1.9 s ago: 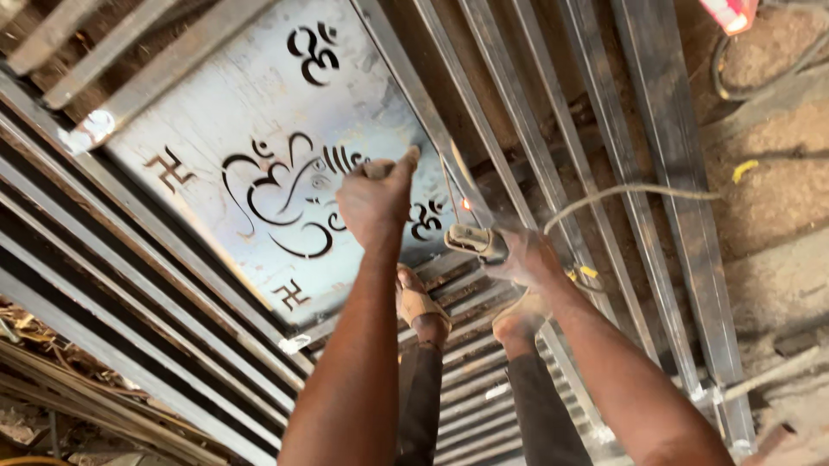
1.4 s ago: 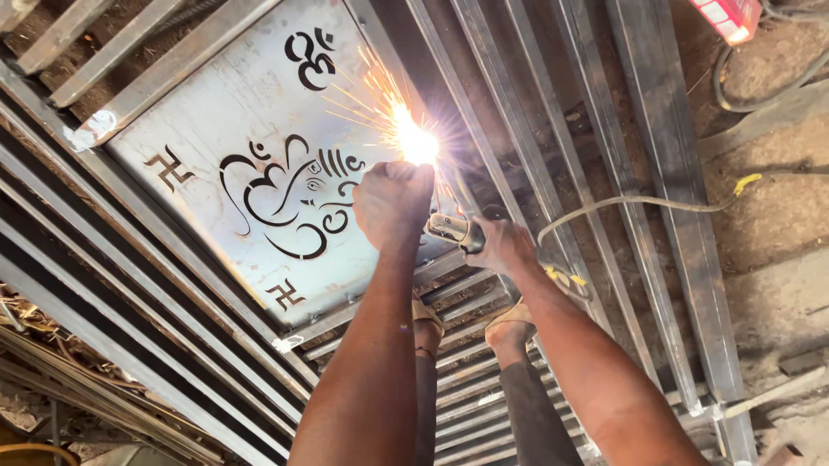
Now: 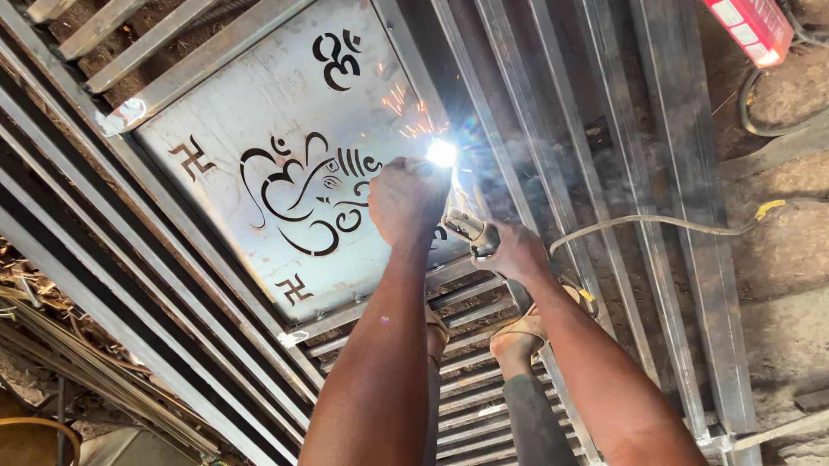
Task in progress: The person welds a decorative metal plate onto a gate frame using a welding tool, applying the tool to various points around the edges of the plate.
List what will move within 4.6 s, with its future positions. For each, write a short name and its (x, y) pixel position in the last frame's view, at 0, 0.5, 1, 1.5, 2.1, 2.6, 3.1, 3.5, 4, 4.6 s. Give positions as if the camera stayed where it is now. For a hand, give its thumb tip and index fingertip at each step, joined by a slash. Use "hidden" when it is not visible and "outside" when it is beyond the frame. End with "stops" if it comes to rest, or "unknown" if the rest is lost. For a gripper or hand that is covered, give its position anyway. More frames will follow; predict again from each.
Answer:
welding electrode holder: (475, 233) (476, 232) (475, 235) (475, 232) (489, 228) (450, 189) (440, 188) (434, 180) (439, 177) (447, 169)
wooden-handled hammer: (417, 166) (418, 163) (419, 161) (420, 162) (395, 172) (361, 84) (355, 73) (358, 71) (362, 70) (363, 66)
left hand: (438, 164)/(418, 174) (444, 159)/(421, 175) (442, 161)/(424, 172) (443, 162)/(426, 174) (412, 168)/(398, 172) (385, 76)/(365, 86) (370, 76)/(361, 84) (369, 70)/(368, 85) (383, 74)/(375, 81) (386, 70)/(376, 79)
right hand: (475, 263)/(487, 224) (474, 265)/(489, 221) (478, 267)/(485, 225) (479, 265)/(491, 216) (488, 261)/(504, 209) (455, 220)/(467, 168) (440, 217)/(457, 190) (425, 210)/(443, 181) (427, 208)/(448, 172) (431, 205)/(451, 171)

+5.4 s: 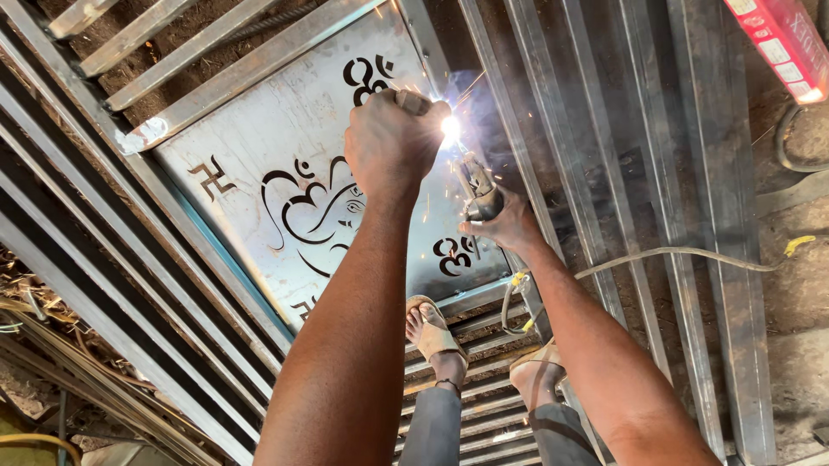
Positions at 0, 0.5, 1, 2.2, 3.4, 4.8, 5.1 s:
welding electrode holder: (481, 193) (478, 189) (478, 188) (477, 183) (530, 142) (471, 117) (470, 115)
wooden-handled hammer: (414, 102) (409, 101) (408, 98) (405, 92) (364, 133) (330, 9) outside
left hand: (436, 112)/(426, 117) (436, 106)/(427, 113) (432, 103)/(414, 113) (423, 90)/(399, 110) (382, 129)/(364, 145) outside/(336, 26) outside/(346, 20)
right hand: (461, 231)/(474, 197) (460, 229)/(474, 201) (461, 225)/(483, 175) (461, 217)/(469, 198) (552, 158)/(528, 120) (476, 139)/(488, 114) (474, 137)/(488, 110)

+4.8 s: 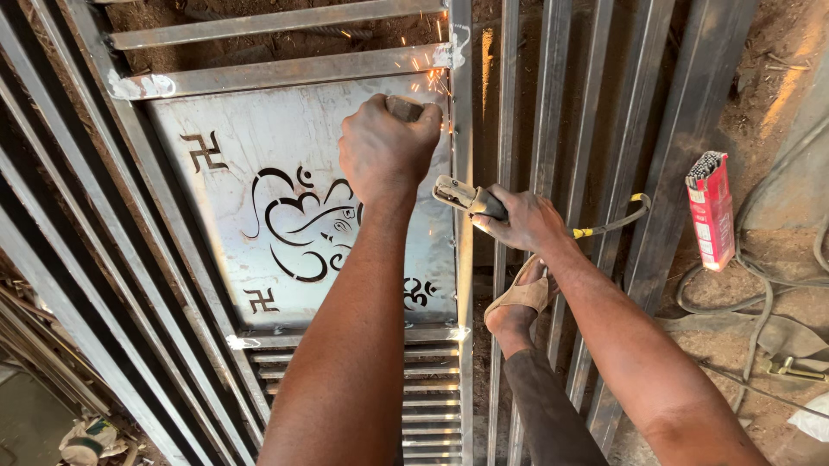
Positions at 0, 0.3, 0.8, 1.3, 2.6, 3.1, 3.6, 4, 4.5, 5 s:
welding electrode holder: (477, 202) (476, 200) (475, 197) (475, 197) (477, 195) (477, 196) (477, 193) (474, 204) (502, 165) (498, 131)
wooden-handled hammer: (405, 109) (412, 105) (416, 102) (415, 106) (417, 128) (419, 129) (420, 129) (422, 127) (401, 148) (398, 144)
left hand: (429, 109)/(403, 120) (440, 106)/(414, 120) (438, 108)/(413, 117) (438, 112)/(412, 121) (437, 132)/(415, 141) (439, 135)/(413, 141) (437, 130)/(415, 139) (441, 126)/(413, 141) (410, 151)/(388, 164) (411, 148)/(391, 163)
right hand: (475, 224)/(491, 203) (474, 222)/(492, 200) (472, 218)/(489, 195) (471, 218)/(489, 199) (470, 215)/(488, 194) (472, 216)/(492, 179) (470, 214)/(489, 184) (471, 228)/(482, 197) (508, 186)/(522, 152) (511, 168)/(515, 109)

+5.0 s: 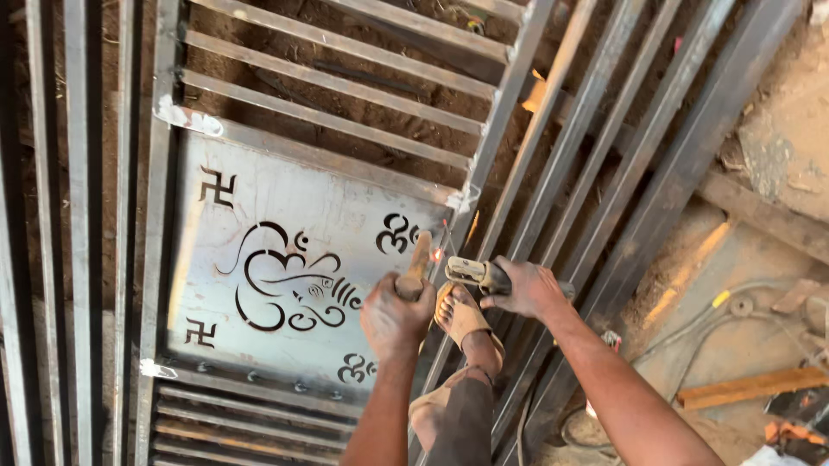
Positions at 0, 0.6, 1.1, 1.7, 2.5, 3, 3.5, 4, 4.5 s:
welding electrode holder: (482, 274) (485, 217) (503, 248) (484, 243) (479, 243) (480, 243) (480, 240) (481, 239) (470, 243)
wooden-handled hammer: (413, 273) (419, 273) (432, 242) (416, 231) (433, 233) (433, 228) (431, 228) (429, 232) (400, 241)
left hand: (423, 282)/(401, 284) (432, 284)/(414, 292) (448, 247)/(422, 250) (433, 223)/(409, 239) (449, 230)/(423, 240) (450, 225)/(425, 235) (450, 229)/(424, 240) (441, 234)/(419, 241) (401, 234)/(379, 245)
right hand: (484, 308)/(498, 262) (486, 255)/(492, 220) (493, 283)/(505, 247) (476, 274)/(491, 235) (472, 272)/(492, 243) (474, 273)/(495, 245) (476, 276)/(493, 246) (480, 276)/(496, 244) (477, 273)/(484, 236)

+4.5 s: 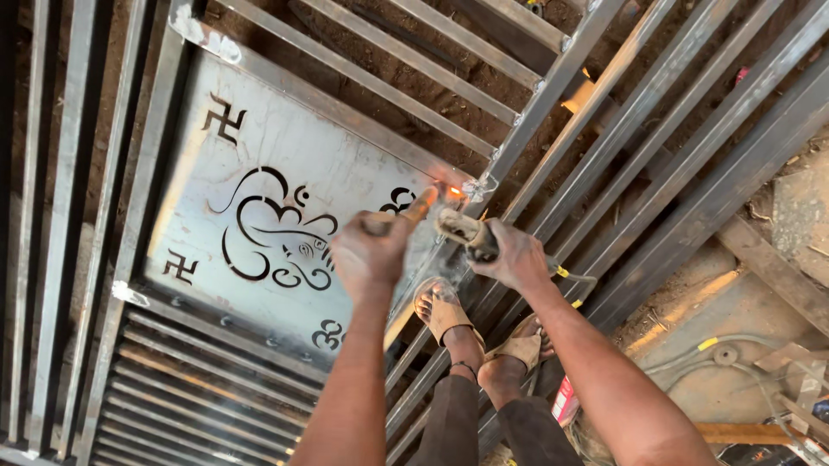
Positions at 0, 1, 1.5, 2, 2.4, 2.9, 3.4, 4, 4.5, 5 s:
welding electrode holder: (470, 234) (433, 215) (438, 208) (433, 214) (435, 214) (435, 212) (437, 212) (437, 213) (438, 229) (382, 192)
wooden-handled hammer: (399, 217) (351, 183) (353, 187) (350, 191) (350, 191) (352, 192) (357, 191) (359, 196) (334, 199) (256, 125)
left hand: (402, 211)/(376, 216) (333, 168)/(324, 179) (340, 181)/(328, 192) (346, 186)/(334, 195) (362, 180)/(345, 200) (371, 181)/(352, 200) (378, 175)/(355, 197) (377, 187)/(358, 199) (335, 191)/(323, 202) (269, 121)/(259, 133)
right hand: (470, 266)/(486, 230) (434, 245)/(451, 214) (427, 243)/(450, 199) (425, 242)/(444, 213) (427, 241)/(448, 219) (429, 241)/(451, 217) (431, 240)/(449, 212) (432, 241)/(452, 215) (436, 262)/(454, 216) (395, 226)/(400, 165)

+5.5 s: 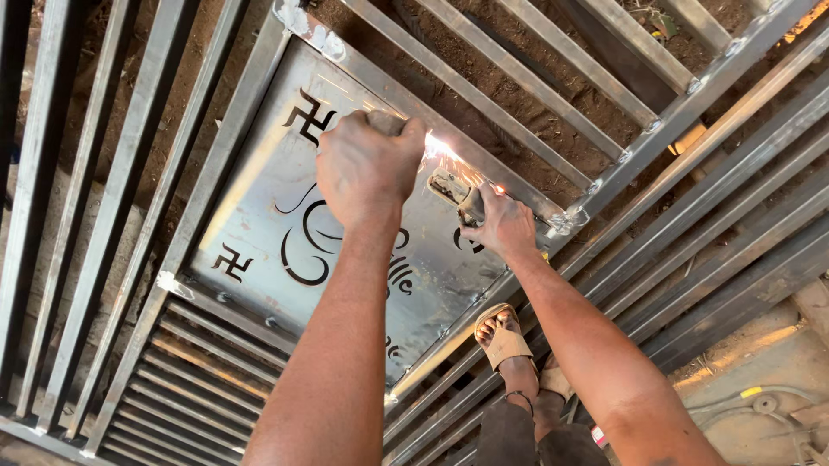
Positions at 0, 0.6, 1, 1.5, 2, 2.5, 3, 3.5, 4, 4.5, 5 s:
welding electrode holder: (462, 199) (469, 198) (469, 199) (475, 201) (470, 196) (470, 195) (474, 197) (471, 214) (510, 246) (578, 301) (559, 257)
wooden-handled hammer: (386, 124) (398, 133) (402, 141) (412, 147) (413, 147) (412, 146) (414, 146) (412, 152) (426, 170) (419, 173) (419, 166)
left hand: (412, 123)/(379, 140) (423, 134)/(386, 148) (423, 141)/(393, 154) (432, 146)/(399, 160) (434, 148)/(400, 165) (436, 147)/(401, 165) (437, 144)/(403, 160) (432, 153)/(409, 167) (446, 174)/(410, 176) (432, 188)/(403, 185) (439, 205)/(414, 190)
right hand: (461, 233)/(482, 192) (465, 233)/(488, 195) (465, 231)/(485, 198) (467, 230)/(489, 200) (465, 233)/(490, 181) (466, 228)/(486, 188) (470, 227)/(487, 188) (463, 242)/(489, 197) (477, 267)/(504, 248) (557, 306)/(566, 298) (521, 262)/(549, 255)

